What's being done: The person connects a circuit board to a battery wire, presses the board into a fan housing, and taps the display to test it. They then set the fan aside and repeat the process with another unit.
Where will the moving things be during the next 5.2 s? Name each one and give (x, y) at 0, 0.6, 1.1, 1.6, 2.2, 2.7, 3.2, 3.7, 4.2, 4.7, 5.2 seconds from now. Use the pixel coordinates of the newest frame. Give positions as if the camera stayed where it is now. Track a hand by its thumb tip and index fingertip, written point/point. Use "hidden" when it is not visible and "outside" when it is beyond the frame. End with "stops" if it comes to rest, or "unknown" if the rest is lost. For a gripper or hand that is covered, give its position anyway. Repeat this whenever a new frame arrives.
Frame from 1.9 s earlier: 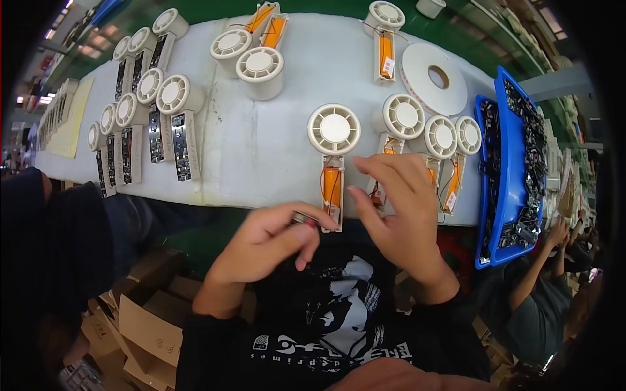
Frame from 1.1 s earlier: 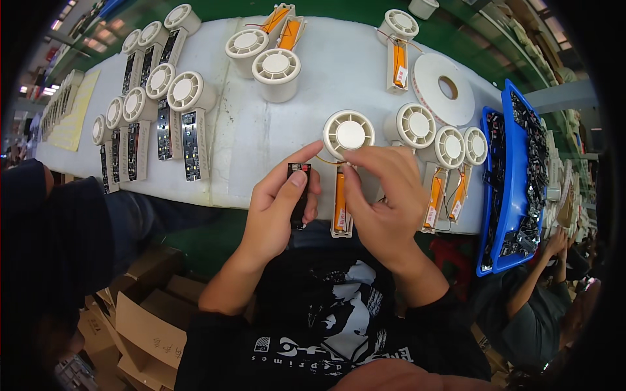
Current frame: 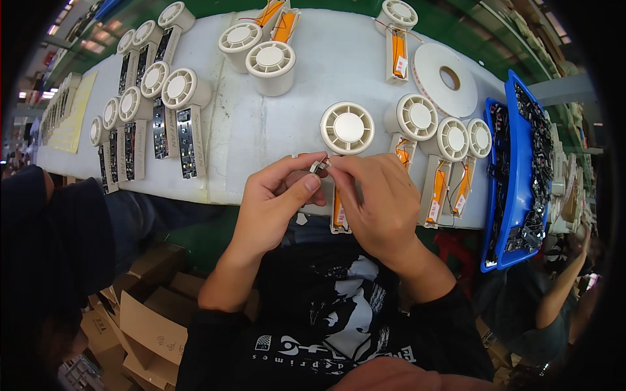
white handheld fan housing: (346, 147) (346, 147) (346, 147) (346, 147) (346, 147) (346, 147) (346, 147) (346, 147) (348, 148) (345, 149) (355, 162)
black circuit board: (315, 171) (312, 180) (309, 187) (319, 184) (310, 173) (308, 186) (307, 191) (365, 226) (385, 206) (378, 192) (377, 181)
left hand: (311, 177)/(322, 154) (318, 184)/(323, 169) (322, 193)/(327, 182) (326, 198)/(330, 174) (316, 176)/(325, 154) (311, 188)/(319, 166) (316, 192)/(325, 167) (345, 234)/(358, 172) (347, 149)/(371, 126) (340, 159)/(367, 124) (342, 145)/(370, 97)
right hand: (337, 169)/(340, 160) (343, 185)/(325, 162) (352, 186)/(334, 172) (340, 172)/(326, 155) (339, 172)/(334, 162) (338, 182)/(331, 169) (338, 187)/(330, 173) (372, 231)/(362, 199) (385, 216)/(374, 182) (366, 203)/(382, 171) (377, 200)/(385, 171)

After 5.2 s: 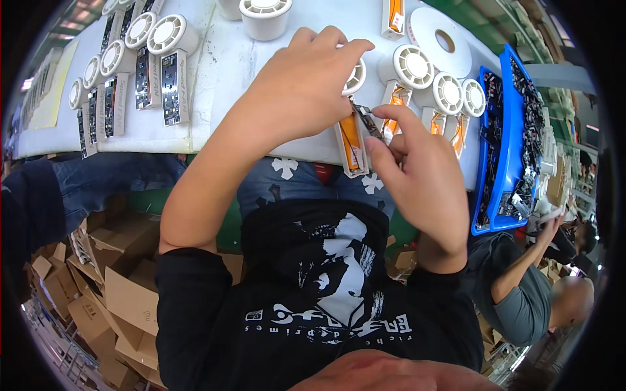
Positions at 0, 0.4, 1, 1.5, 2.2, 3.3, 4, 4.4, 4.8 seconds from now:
white handheld fan housing: (349, 108) (338, 93) (340, 92) (337, 85) (243, 70) (240, 77) (245, 75) stops
black circuit board: (372, 127) (352, 128) (345, 137) (342, 126) (238, 90) (239, 118) (242, 117) stops
left hand: (335, 91)/(367, 47) (335, 114)/(324, 39) (332, 112)/(334, 32) (340, 136)/(342, 106) (249, 125)/(250, 92) (241, 166)/(246, 119) (222, 166)/(241, 127) (227, 168)/(241, 135) (233, 162)/(242, 130)
right hand: (373, 147)/(380, 118) (347, 142)/(358, 114) (350, 181)/(350, 121) (397, 136)/(400, 122) (422, 156)/(420, 145) (412, 150)/(415, 140) (415, 148)/(414, 139) (411, 145)/(411, 138) (410, 144)/(409, 137)

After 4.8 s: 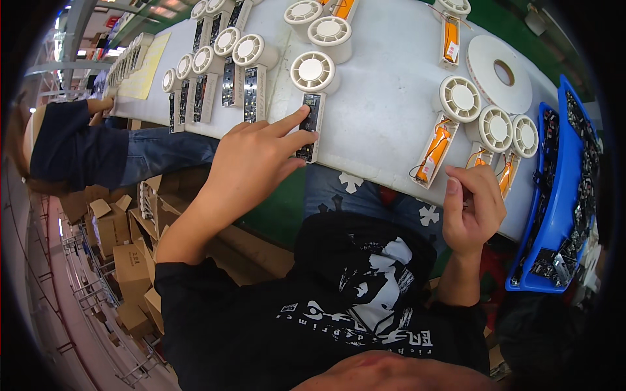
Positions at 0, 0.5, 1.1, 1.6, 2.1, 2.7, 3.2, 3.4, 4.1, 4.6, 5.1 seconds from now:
white handheld fan housing: (313, 91) (312, 89) (302, 1) outside outside stops
black circuit board: (309, 125) (309, 111) hidden hidden hidden (256, 14) stops
white handheld fan housing: (452, 116) (452, 116) (452, 116) (452, 116) (452, 116) (452, 116) (425, 105) (393, 103) (376, 108) (383, 108) (400, 120)
white handheld fan housing: (488, 147) (488, 147) (488, 147) (488, 147) (488, 147) (488, 147) (488, 147) (487, 145) (420, 114) stops
white handheld fan housing: (517, 152) (517, 152) (517, 152) (517, 152) (517, 152) (517, 152) (517, 152) (514, 145) (458, 166) (462, 122) (462, 122)
white handheld fan housing: hidden hidden hidden (547, 37) (547, 37) (547, 37) (547, 37) (547, 37) (547, 37) (547, 37) (539, 25)
left hand: (295, 164)/(305, 140) (320, 140)/(320, 119) (289, 47)/(277, 15) outside (250, 22)/(269, 2) (412, 36)/(425, 9) (430, 109)/(449, 77) (400, 104)/(418, 70) (393, 119)/(407, 73) (405, 117)/(411, 71) (414, 132)/(421, 91)
right hand: (452, 176)/(451, 169) (460, 183)/(459, 173) (461, 180)/(465, 171) (461, 182)/(462, 177) (463, 184)/(463, 179) (480, 186)/(482, 179) (517, 193)/(529, 179) (492, 139)/(517, 115) (414, 111)/(448, 84) unknown

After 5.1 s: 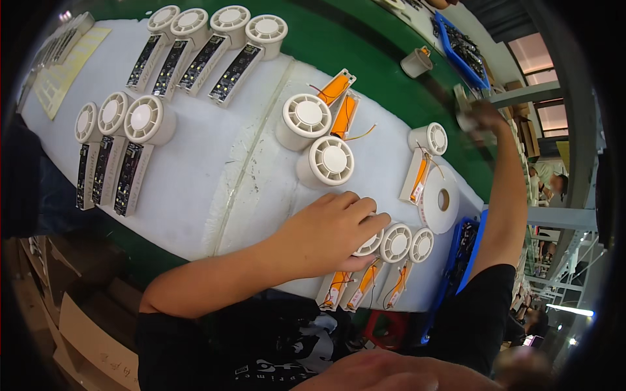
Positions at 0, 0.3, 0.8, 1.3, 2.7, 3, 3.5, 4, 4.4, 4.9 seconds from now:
white handheld fan housing: (360, 252) (361, 252) (359, 246) (351, 234) (356, 248) stops
white handheld fan housing: (417, 63) (417, 63) (406, 54) (374, 96) (367, 158) stops
white handheld fan housing: (468, 115) (433, 79) (422, 75) (389, 91) (401, 170) stops
black circuit board: hidden hidden hidden hidden hidden hidden (490, 313) (300, 303) (317, 279) (321, 263)
left hand: (365, 257)/(380, 224) (363, 255)/(379, 221) (365, 250)/(379, 217) (360, 244)/(376, 209) outside (419, 378)/(431, 378) (385, 334)/(410, 319) (288, 292)/(313, 278) (316, 280)/(332, 266) (334, 281)/(340, 244)
right hand: (464, 113)/(468, 108) (419, 63)/(428, 61) (393, 54)/(408, 42) (369, 124)/(383, 90) (485, 261)/(490, 249) (477, 278)/(483, 272) (492, 319)/(489, 319) (355, 308)/(366, 300) (346, 268)/(351, 263) (349, 251)/(354, 245)

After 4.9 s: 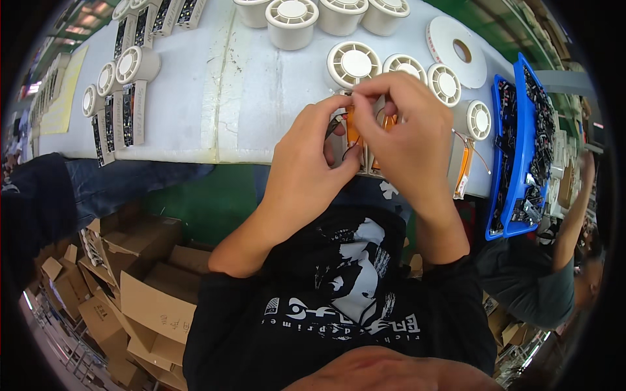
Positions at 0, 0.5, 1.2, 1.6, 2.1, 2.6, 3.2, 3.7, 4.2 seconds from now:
black circuit board: (334, 130) (330, 132) (325, 133) (320, 131) (311, 127) (316, 128) (322, 126) (313, 135) (334, 125)
left hand: (356, 151)/(348, 102) (353, 148)/(347, 108) (317, 112)/(345, 96) (311, 112)/(346, 95) (295, 106)/(336, 92) (304, 106)/(333, 93) (325, 111)/(334, 88) (321, 123)/(336, 110) (326, 137)/(334, 122)
right hand: (356, 103)/(358, 92) (370, 108)/(363, 92) (351, 94)/(356, 87) (351, 108)/(352, 91) (345, 116)/(355, 89) (349, 97)/(345, 87) (350, 102)/(347, 91) (348, 117)/(341, 102) (348, 105)/(344, 98)

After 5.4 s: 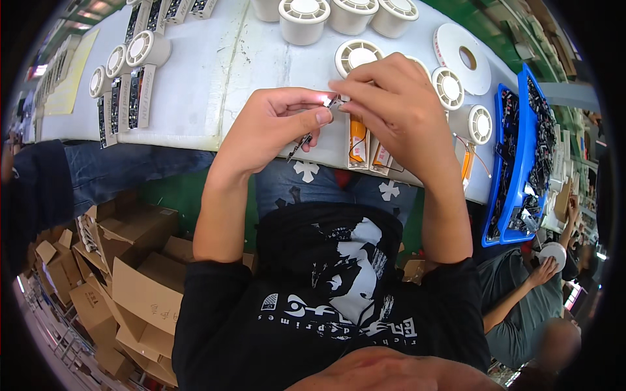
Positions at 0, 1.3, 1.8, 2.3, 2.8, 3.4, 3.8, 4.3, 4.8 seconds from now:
white handheld fan housing: (354, 70) (325, 93) stops
black circuit board: (313, 127) (365, 118) (359, 139) (358, 144) (362, 133) (343, 138) (337, 138) (335, 138) (332, 140)
left hand: (324, 115)/(335, 103) (323, 96)/(351, 69) (334, 108)/(340, 62) (316, 134)/(353, 111) (312, 123)/(324, 73) (331, 113)/(306, 37) (332, 117)/(315, 42) (325, 119)/(319, 41) (317, 119)/(317, 41)
right hand: (351, 105)/(345, 90) (348, 138)/(362, 116) (344, 145)/(368, 131) (343, 152)/(367, 141) (348, 144)/(364, 121) (346, 176)/(347, 122) (351, 178)/(344, 119) (354, 177)/(342, 132) (342, 180)/(336, 133)

